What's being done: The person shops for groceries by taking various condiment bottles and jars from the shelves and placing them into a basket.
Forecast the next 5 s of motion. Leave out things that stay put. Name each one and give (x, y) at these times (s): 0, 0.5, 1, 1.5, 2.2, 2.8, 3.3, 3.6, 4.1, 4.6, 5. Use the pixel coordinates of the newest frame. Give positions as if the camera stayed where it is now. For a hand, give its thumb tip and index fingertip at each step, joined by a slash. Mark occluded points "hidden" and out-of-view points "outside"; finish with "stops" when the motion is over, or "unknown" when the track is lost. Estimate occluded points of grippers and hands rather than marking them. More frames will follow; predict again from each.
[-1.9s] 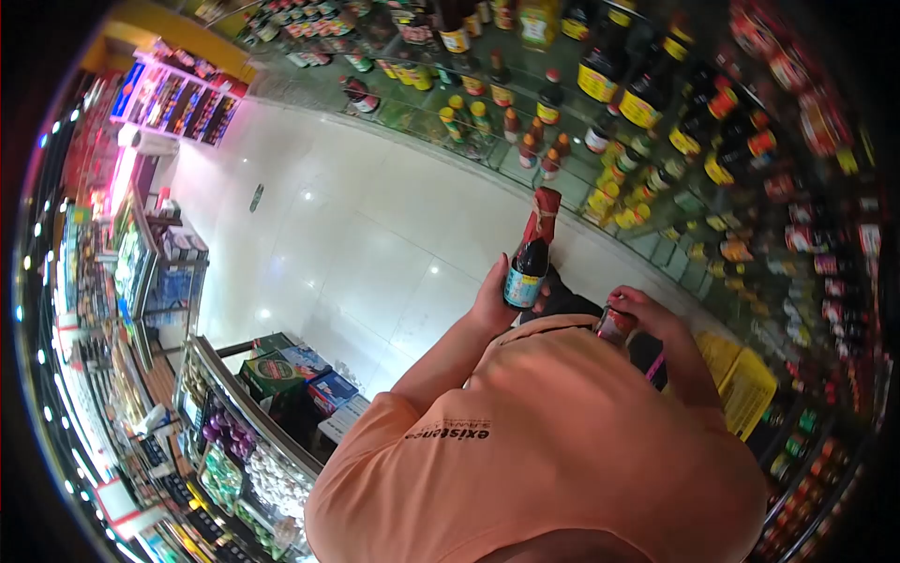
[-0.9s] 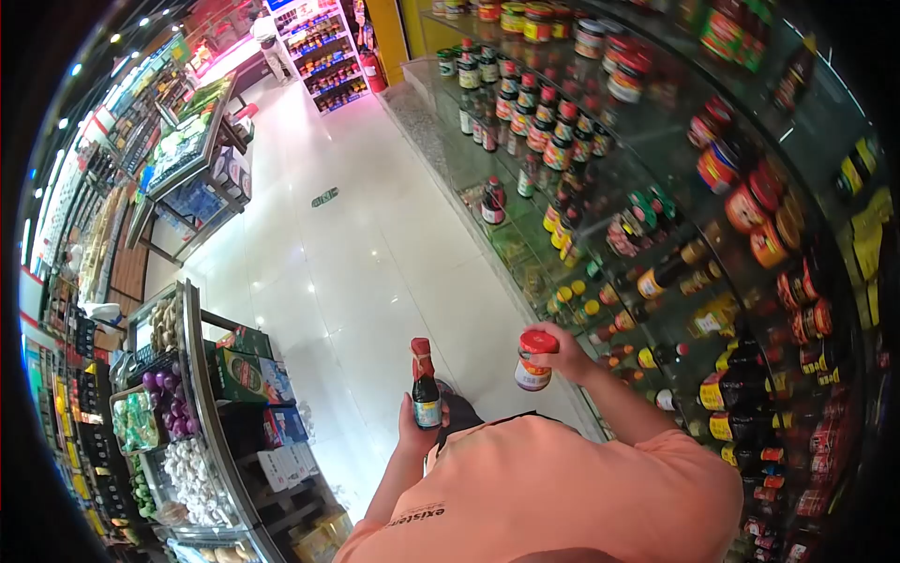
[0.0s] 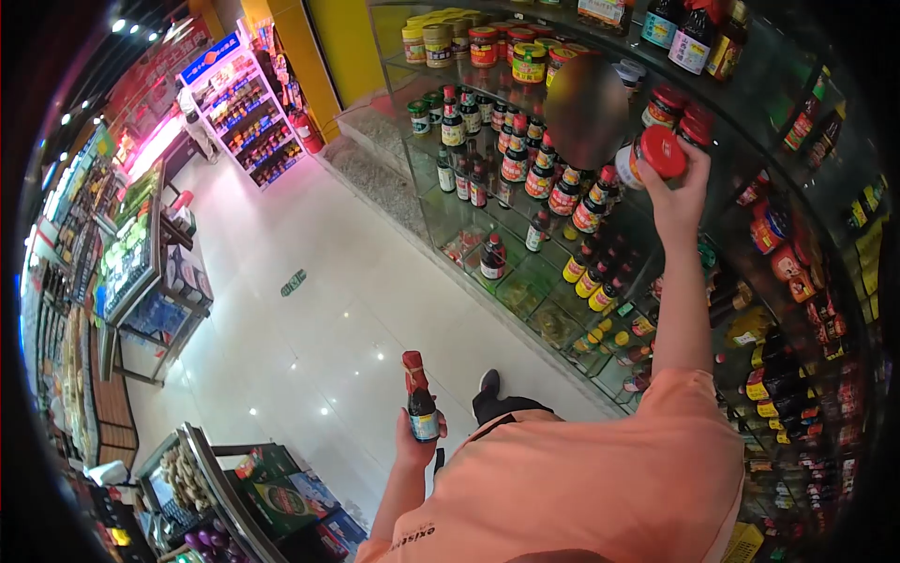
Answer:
dark vinegar bottle with blue label and red wrapped top: (420, 404) (412, 296) (433, 215) (457, 143) (595, 33) (654, 12) (653, 12) (663, 10) (661, 17) (661, 17) hidden
sauce jar with red lid and white label: (648, 159) (638, 118) (641, 118) stops
left hand: (396, 408)/(431, 398) (388, 297)/(424, 292) (410, 203)/(444, 216) (430, 124)/(467, 147) (458, 146)/(483, 147) (411, 212)/(413, 217) (399, 225)/(398, 230) (393, 247)/(391, 252) (406, 276)/(404, 278) (489, 337)/(489, 342) (559, 392)/(554, 386)
right hand: (643, 163)/(675, 141) (622, 109)/(642, 94) (628, 99)/(644, 88) (513, 124)/(526, 106) (550, 28)/(595, 6) (617, 1)/outside (623, 4)/outside (632, 7)/outside (587, 216)/(596, 208) (502, 474)/(506, 478) (512, 508)/(501, 508)

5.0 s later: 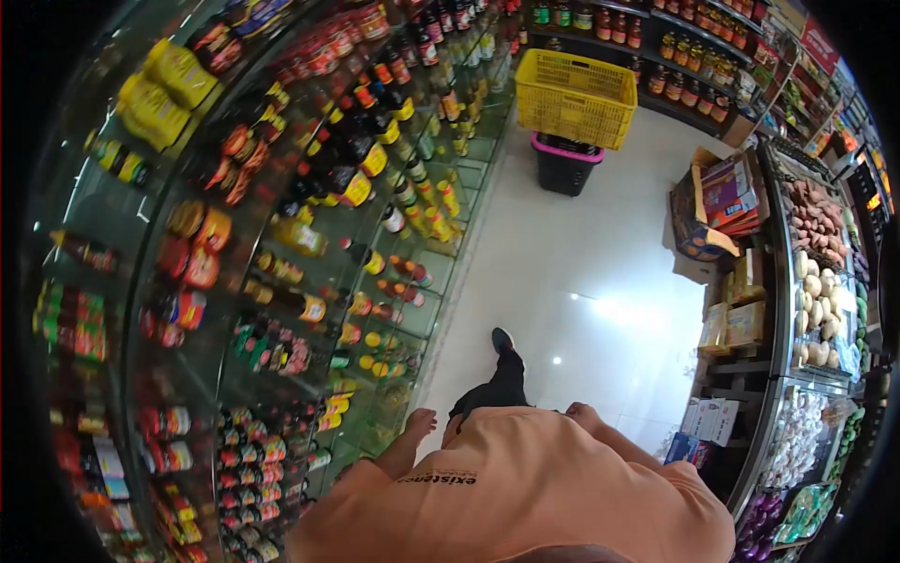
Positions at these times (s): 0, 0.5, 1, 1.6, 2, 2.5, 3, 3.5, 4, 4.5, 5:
dark sauce jar with black lid and red-orange label: hidden hidden hidden hidden hidden hidden (553, 85) (573, 36) (579, 61) (539, 64) (276, 114)
left hand: (435, 411)/(433, 414) (445, 314)/(446, 319) (477, 235)/(476, 241) (513, 167)/(512, 173) (548, 54)/(545, 55) (552, 106)/(546, 103) (552, 75)/(545, 78) (562, 32)/(564, 37) (559, 51)/(561, 64) (552, 53)/(528, 60) (316, 79)/(277, 103)
right hand: (563, 417)/(569, 418) (610, 328)/(609, 332) (622, 276)/(624, 282) (640, 176)/(638, 181) (634, 175)/(634, 182) (614, 172)/(615, 183) (618, 152)/(619, 161) (586, 32)/(586, 22) (589, 59)/(576, 52) (567, 63)/(545, 47) (553, 115)/(545, 113)

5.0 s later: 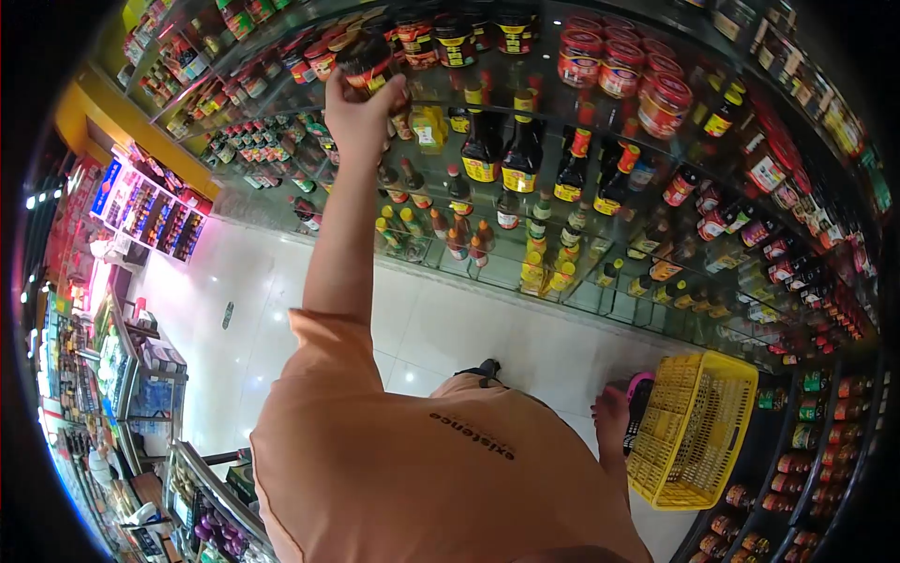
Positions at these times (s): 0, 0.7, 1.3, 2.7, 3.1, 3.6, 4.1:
dark sauce jar with black lid and red-orange label: (367, 66) (369, 45) (369, 61) stops
left hand: (397, 77)/(358, 63) (387, 67)/(343, 55) (327, 316)/(409, 259) (732, 356)/(758, 373) (463, 389)/(457, 383) (416, 420)/(419, 421) (358, 430)/(362, 430)
right hand: (598, 402)/(605, 392) (647, 342)/(653, 331) unknown

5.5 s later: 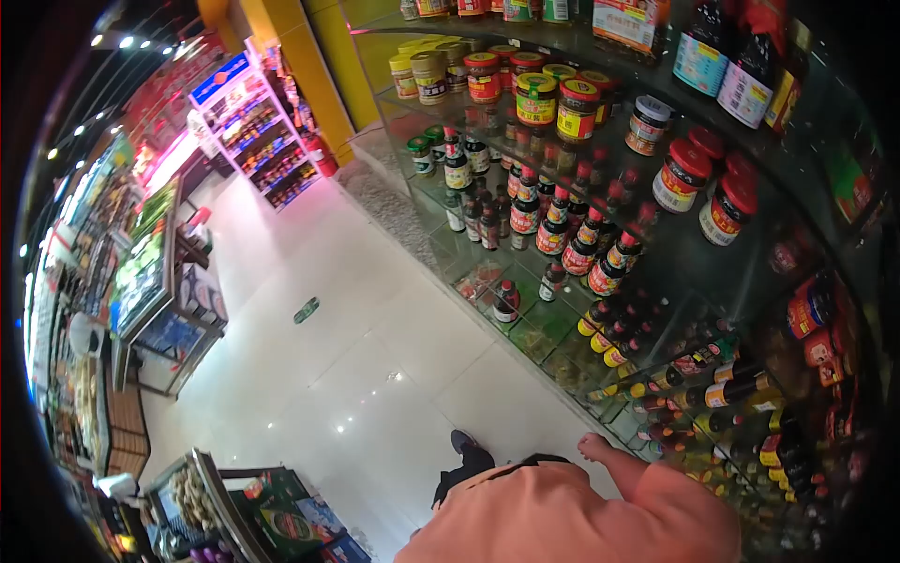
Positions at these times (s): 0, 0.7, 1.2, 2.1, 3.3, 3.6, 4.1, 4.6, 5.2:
dark sauce bottle with yellow label and black cap: (596, 317) (596, 317) (585, 322) (527, 374) outside outside outside outside hidden
left hand: (429, 525)/(427, 524) (375, 422)/(376, 423) (384, 375)/(386, 377) (500, 334)/(523, 332) (657, 534)/(654, 536) (703, 541)/(702, 543) outside outside outside
right hand: (580, 447)/(580, 447) (590, 311)/(614, 309) (580, 314)/(591, 312) (568, 402)/(563, 409) outside outside outside unknown

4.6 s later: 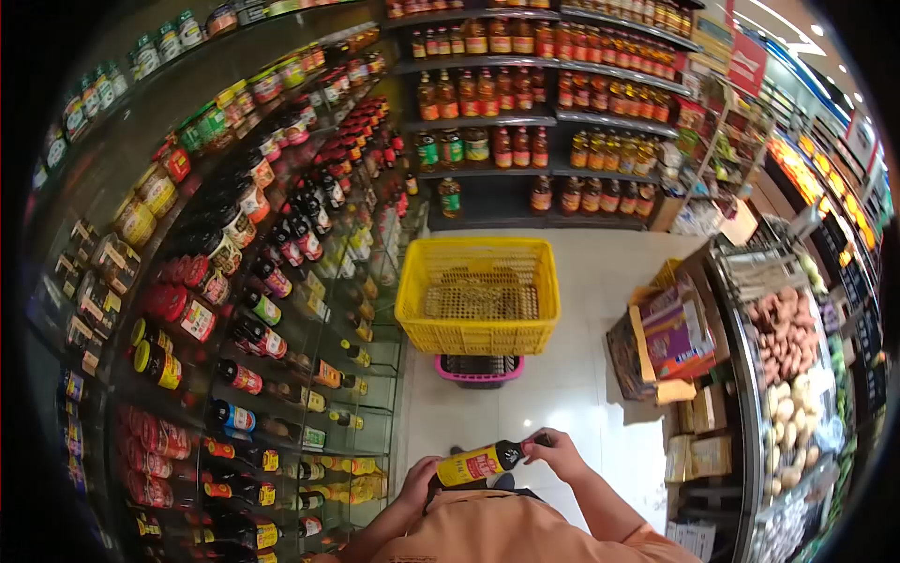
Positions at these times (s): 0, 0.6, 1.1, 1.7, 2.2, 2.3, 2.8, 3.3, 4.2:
dark sauce bottle with yellow label and black cap: (485, 462) (513, 281) (513, 287) (512, 314) hidden hidden hidden hidden hidden
left hand: (431, 461)/(440, 459) (416, 372)/(418, 376) (432, 456)/(431, 459) (526, 467)/(522, 471) (542, 503)/(543, 503) (554, 516)/(556, 516) (587, 544)/(589, 539) (580, 558)/(581, 553) outside
right hand: (528, 447)/(525, 444) (527, 273)/(537, 274) (515, 286)/(520, 284) (523, 315)/(519, 311) (513, 319)/(513, 322) (512, 313)/(511, 312) (502, 428)/(495, 427) (444, 453)/(447, 451) (415, 555)/(411, 552)

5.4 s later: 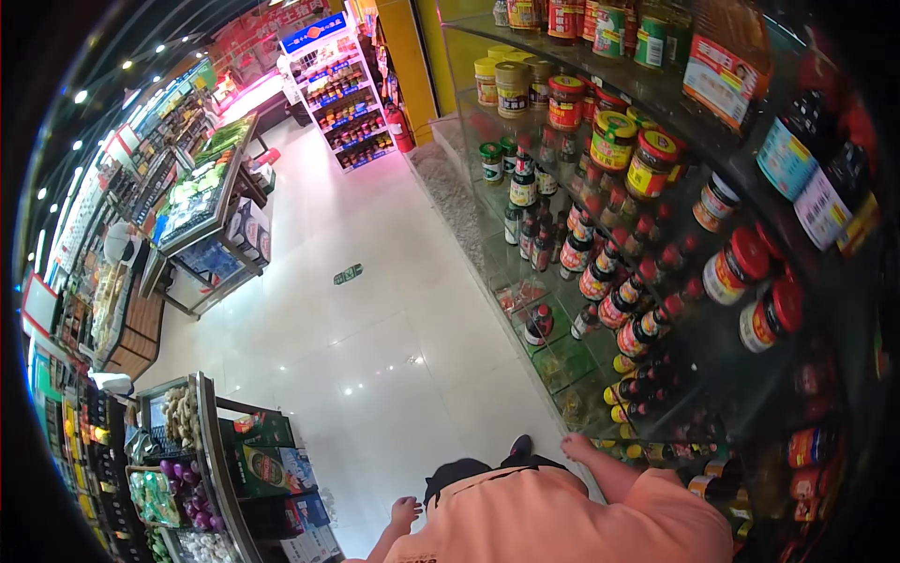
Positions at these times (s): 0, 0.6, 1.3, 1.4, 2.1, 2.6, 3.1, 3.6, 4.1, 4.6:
soy sauce bottle with pale label and red cap: (523, 180) (523, 180) (521, 179) (518, 183) (581, 528) outside outside hidden hidden hidden
left hand: (415, 497)/(416, 497) (440, 287)/(437, 279) (531, 195)/(522, 178) (528, 204)/(520, 184) (563, 518)/(598, 506) outside outside unknown
right hand: (561, 448)/(563, 450) (565, 457)/(564, 458) (499, 492)/(499, 492) (496, 495)/(495, 495) outside/(598, 558) outside outside unknown

